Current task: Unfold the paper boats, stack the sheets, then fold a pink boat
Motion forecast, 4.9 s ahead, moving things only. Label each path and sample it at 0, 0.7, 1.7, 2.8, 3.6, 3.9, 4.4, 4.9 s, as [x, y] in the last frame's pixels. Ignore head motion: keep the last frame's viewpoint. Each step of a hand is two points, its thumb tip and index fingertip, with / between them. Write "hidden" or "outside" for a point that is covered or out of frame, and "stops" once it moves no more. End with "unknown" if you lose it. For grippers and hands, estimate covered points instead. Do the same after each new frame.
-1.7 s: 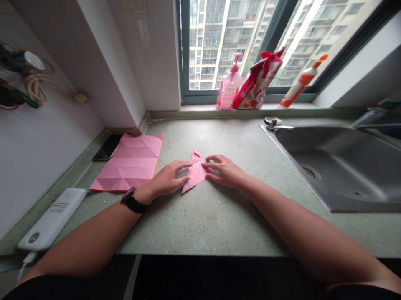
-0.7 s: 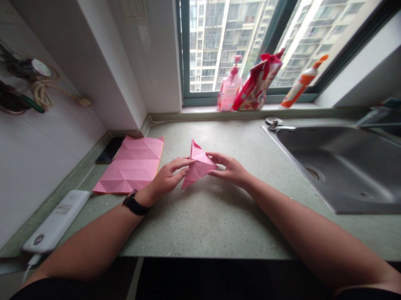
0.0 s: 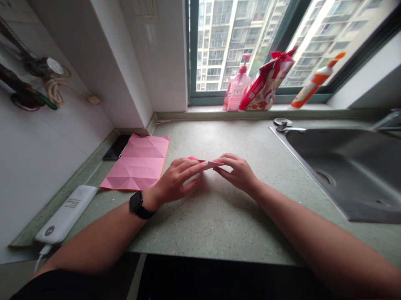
folded pink paper: [207, 163] [204, 167] [195, 159] [202, 174] [210, 182] [207, 180] [206, 179] [205, 178]
left hand: [198, 180]/[210, 164] [200, 183]/[197, 150] [188, 168]/[190, 172] [209, 214]/[218, 189] [207, 187]/[211, 175] [205, 186]/[206, 169] [205, 187]/[206, 170] [207, 189]/[202, 168]
right hand: [214, 167]/[211, 166] [218, 163]/[214, 164] [220, 159]/[215, 151] [209, 178]/[202, 166] [211, 171]/[204, 162] [208, 175]/[204, 161] [203, 183]/[205, 163] [203, 183]/[207, 163]

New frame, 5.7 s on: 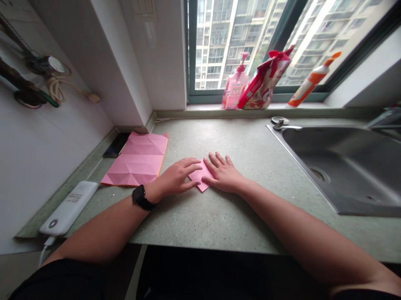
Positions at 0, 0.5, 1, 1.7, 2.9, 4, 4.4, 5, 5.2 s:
left hand: [197, 181]/[204, 168] [198, 182]/[201, 182] [195, 177]/[197, 178] [193, 177]/[194, 179] [197, 177]/[204, 175] [198, 177]/[206, 176] [197, 178]/[206, 178] [196, 179]/[202, 180] [191, 180]/[196, 183]
right hand: [201, 178]/[202, 160] [211, 167]/[205, 159] [208, 176]/[203, 176] [209, 176]/[207, 179] [208, 167]/[210, 168] [212, 172]/[213, 155] [217, 171]/[216, 155] [205, 174]/[200, 166] [205, 174]/[200, 166]

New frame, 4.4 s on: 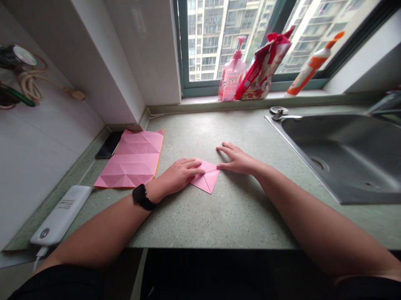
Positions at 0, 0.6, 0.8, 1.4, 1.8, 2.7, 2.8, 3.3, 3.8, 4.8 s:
folded pink paper: [206, 175] [203, 176] [203, 175] [201, 176] [204, 175] [205, 175] [205, 175] [199, 171] [205, 161] [198, 162]
left hand: [195, 175]/[204, 174] [194, 176]/[201, 177] [188, 177]/[194, 181] [179, 178]/[185, 183] [198, 189]/[204, 180] [196, 185]/[202, 179] [196, 185]/[202, 179] [191, 165]/[193, 157] [186, 162]/[186, 163] [186, 164]/[190, 165]
right hand: [215, 167]/[213, 150] [203, 170]/[197, 162] [203, 170]/[198, 162] [204, 170]/[198, 162] [203, 170]/[198, 160] [210, 168]/[208, 165] [209, 166]/[208, 165] [208, 168]/[202, 165] [212, 161]/[218, 131] [213, 159]/[204, 161]

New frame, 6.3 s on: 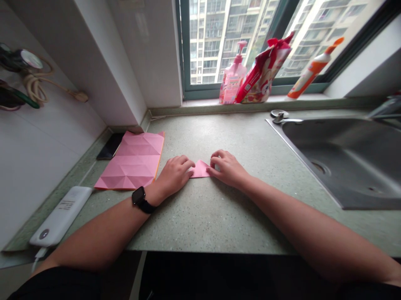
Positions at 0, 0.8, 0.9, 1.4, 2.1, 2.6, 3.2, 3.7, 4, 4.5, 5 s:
left hand: [192, 172]/[194, 170] [192, 179]/[202, 180] [190, 179]/[198, 182] [178, 175]/[181, 182] [196, 191]/[205, 180] [195, 189]/[201, 183] [185, 181]/[180, 184] [196, 182]/[197, 180] [195, 178]/[195, 177] [192, 170]/[195, 167] [190, 168]/[196, 166]
right hand: [207, 169]/[211, 170] [204, 172]/[198, 167] [204, 172]/[198, 167] [204, 172]/[198, 167] [202, 175]/[198, 164] [212, 174]/[210, 153] [217, 174]/[215, 153] [217, 173]/[214, 154] [213, 169]/[207, 157] [208, 173]/[201, 166] [207, 173]/[200, 155]

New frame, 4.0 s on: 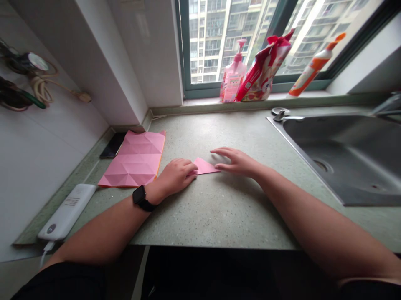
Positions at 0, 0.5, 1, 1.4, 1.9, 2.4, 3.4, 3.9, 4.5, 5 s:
left hand: [196, 175]/[196, 174] [192, 168]/[196, 165] [190, 165]/[197, 163] [187, 162]/[190, 160] [189, 162]/[193, 160] [195, 167]/[196, 166] [199, 176]/[199, 178] [200, 175]/[203, 169] [201, 182]/[203, 171] [197, 188]/[201, 188]
right hand: [214, 167]/[207, 155] [209, 171]/[201, 164] [207, 171]/[200, 153] [212, 165]/[204, 157] [210, 160]/[204, 157] [206, 166]/[203, 165] [204, 172]/[200, 165] [203, 174]/[200, 163] [202, 180]/[200, 163] [202, 180]/[200, 162]

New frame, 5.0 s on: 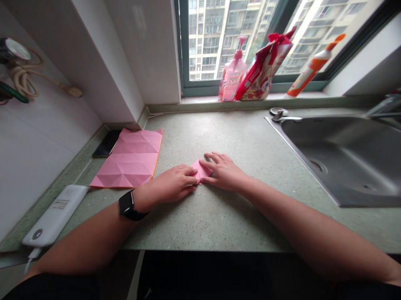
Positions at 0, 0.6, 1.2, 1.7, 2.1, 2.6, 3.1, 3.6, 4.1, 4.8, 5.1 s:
left hand: [195, 189]/[199, 190] [195, 175]/[202, 170] [198, 179]/[199, 161] [200, 182]/[199, 162] [199, 184]/[196, 161] [193, 167]/[194, 164] [197, 172]/[195, 173] [199, 176]/[198, 177] [199, 176]/[195, 180] [197, 177]/[200, 178] [197, 178]/[199, 179]
right hand: [200, 180]/[198, 163] [200, 180]/[198, 163] [199, 181]/[199, 161] [208, 173]/[207, 157] [204, 173]/[200, 165] [207, 165]/[200, 163] [206, 169]/[204, 174] [205, 170]/[204, 175] [204, 171]/[204, 176] [202, 175]/[202, 177] [203, 176]/[205, 179]

